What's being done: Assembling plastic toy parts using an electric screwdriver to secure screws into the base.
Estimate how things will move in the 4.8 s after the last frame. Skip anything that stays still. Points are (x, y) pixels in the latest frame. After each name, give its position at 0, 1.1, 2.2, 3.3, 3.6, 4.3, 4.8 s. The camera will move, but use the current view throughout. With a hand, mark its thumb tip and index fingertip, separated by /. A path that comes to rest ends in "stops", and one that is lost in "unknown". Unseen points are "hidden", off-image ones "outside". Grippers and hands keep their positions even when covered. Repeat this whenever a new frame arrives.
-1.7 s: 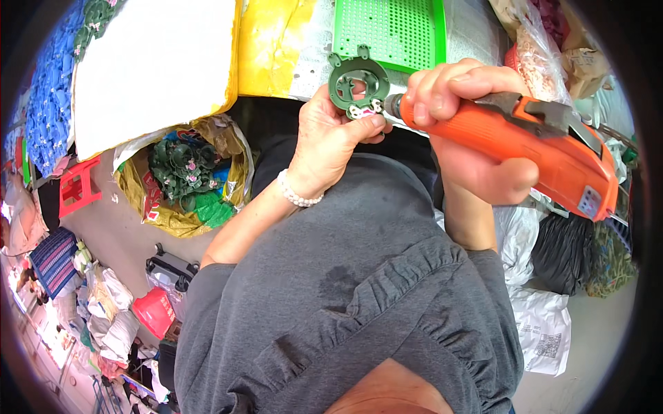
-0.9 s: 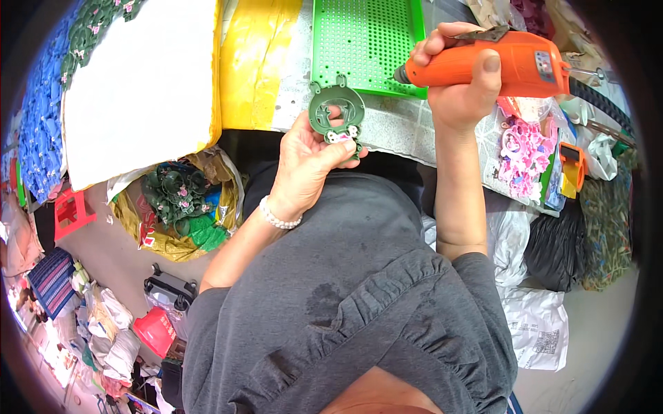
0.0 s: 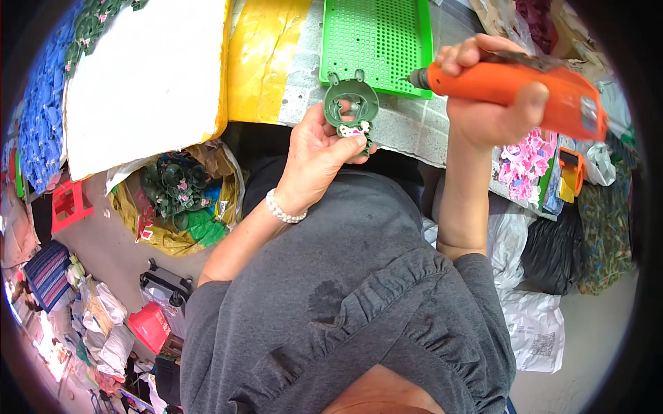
orange electric screwdriver: (513, 91) (469, 178) (489, 167) (501, 171) (507, 151) (486, 137) (489, 108)
dark green ring-shaped toy part: (351, 109) (353, 109) (344, 110) (325, 117) (190, 159) hidden hidden
left hand: (361, 137)/(350, 106) (368, 135)/(359, 110) (360, 137)/(351, 113) (334, 145)/(320, 112) (209, 173)/(179, 153) (144, 188)/(127, 196) (80, 88)/(71, 92)
right hand: (550, 112)/(482, 37) (515, 231)/(430, 113) (538, 224)/(464, 101) (555, 232)/(497, 109) (560, 199)/(498, 91) (513, 160)/(459, 90) (518, 130)/(458, 64)

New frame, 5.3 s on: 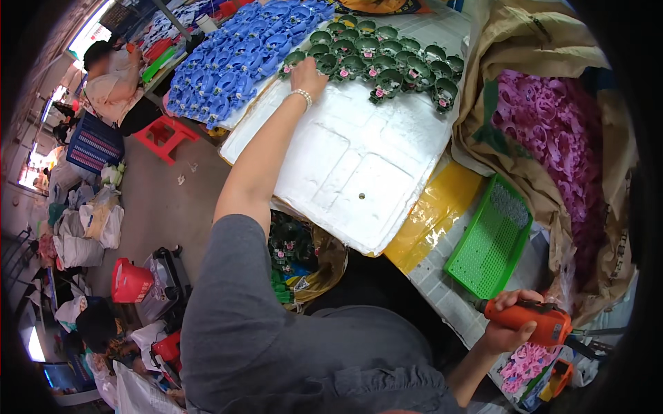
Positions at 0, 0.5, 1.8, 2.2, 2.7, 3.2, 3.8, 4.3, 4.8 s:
orange electric screwdriver: (526, 319) (526, 324) (535, 305) (531, 304) (530, 305) (535, 324) (509, 347) (505, 351) (525, 330)
dark green ring-shaped toy part: (325, 65) (314, 81) (450, 295) (452, 295) (451, 291) (454, 288) (450, 288) stops
left hand: (326, 76)/(314, 64) (313, 94)/(305, 81) (443, 317)/(452, 291) (441, 314)/(448, 284) (442, 311)/(446, 283) (445, 308)/(451, 281) (445, 307)/(451, 286) (447, 312)/(450, 285) (443, 314)/(450, 289)
right hand: (534, 328)/(526, 292) (532, 332)/(525, 295) (543, 307)/(524, 273) (543, 321)/(520, 272) (540, 327)/(520, 276) (550, 369)/(539, 293) (522, 391)/(511, 314) (510, 392)/(503, 316) (543, 374)/(531, 298)

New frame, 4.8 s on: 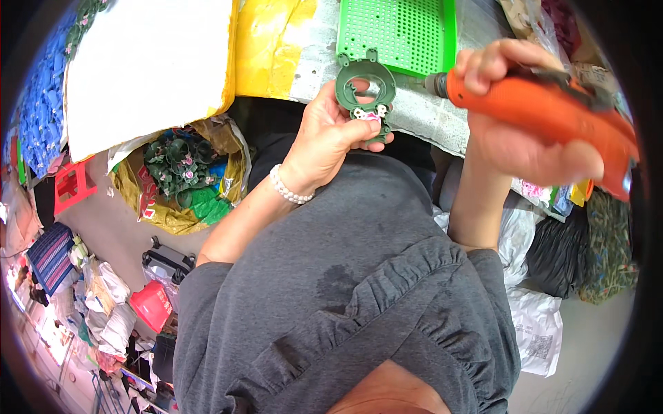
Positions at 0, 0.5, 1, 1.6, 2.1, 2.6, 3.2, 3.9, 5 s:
orange electric screwdriver: (539, 114) (517, 62) (514, 65) (550, 110) (530, 184) (506, 195) (522, 168) (514, 159) (526, 121)
dark green ring-shaped toy part: (366, 91) (367, 90) (369, 91) (377, 91) (386, 93) (382, 100) (306, 113) hidden hidden
left hand: (380, 124)/(373, 87) (380, 125)/(364, 84) (378, 124)/(368, 85) (386, 126)/(375, 87) (394, 129)/(379, 90) (392, 135)/(380, 98) (321, 145)/(298, 100) (162, 169)/(133, 172) outside
right hand: (597, 207)/(519, 45) (553, 90)/(469, 15) (551, 93)/(469, 20) (594, 195)/(532, 47) (570, 266)/(506, 109) (541, 269)/(473, 134) (577, 241)/(522, 110) (543, 202)/(479, 102) (543, 151)/(492, 77)

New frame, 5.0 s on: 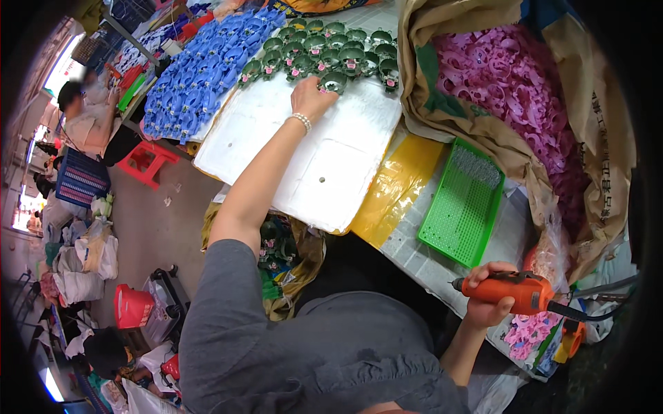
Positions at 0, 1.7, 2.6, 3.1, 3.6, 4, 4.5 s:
orange electric screwdriver: (508, 290) (522, 263) (511, 257) (519, 271) (497, 304) (495, 302) (488, 309)
dark green ring-shaped toy part: (331, 83) (424, 259) (422, 254) (423, 257) stops
left hand: (333, 94)/(318, 86) (417, 277)/(426, 252) (417, 278)/(421, 249) (418, 281)/(423, 251) (424, 280)/(428, 258) stops
right hand: (512, 306)/(496, 265) (531, 273)/(501, 229) (517, 265)/(491, 229) (541, 305)/(510, 236) (521, 351)/(493, 269) (516, 342)/(485, 265) (503, 350)/(477, 272)

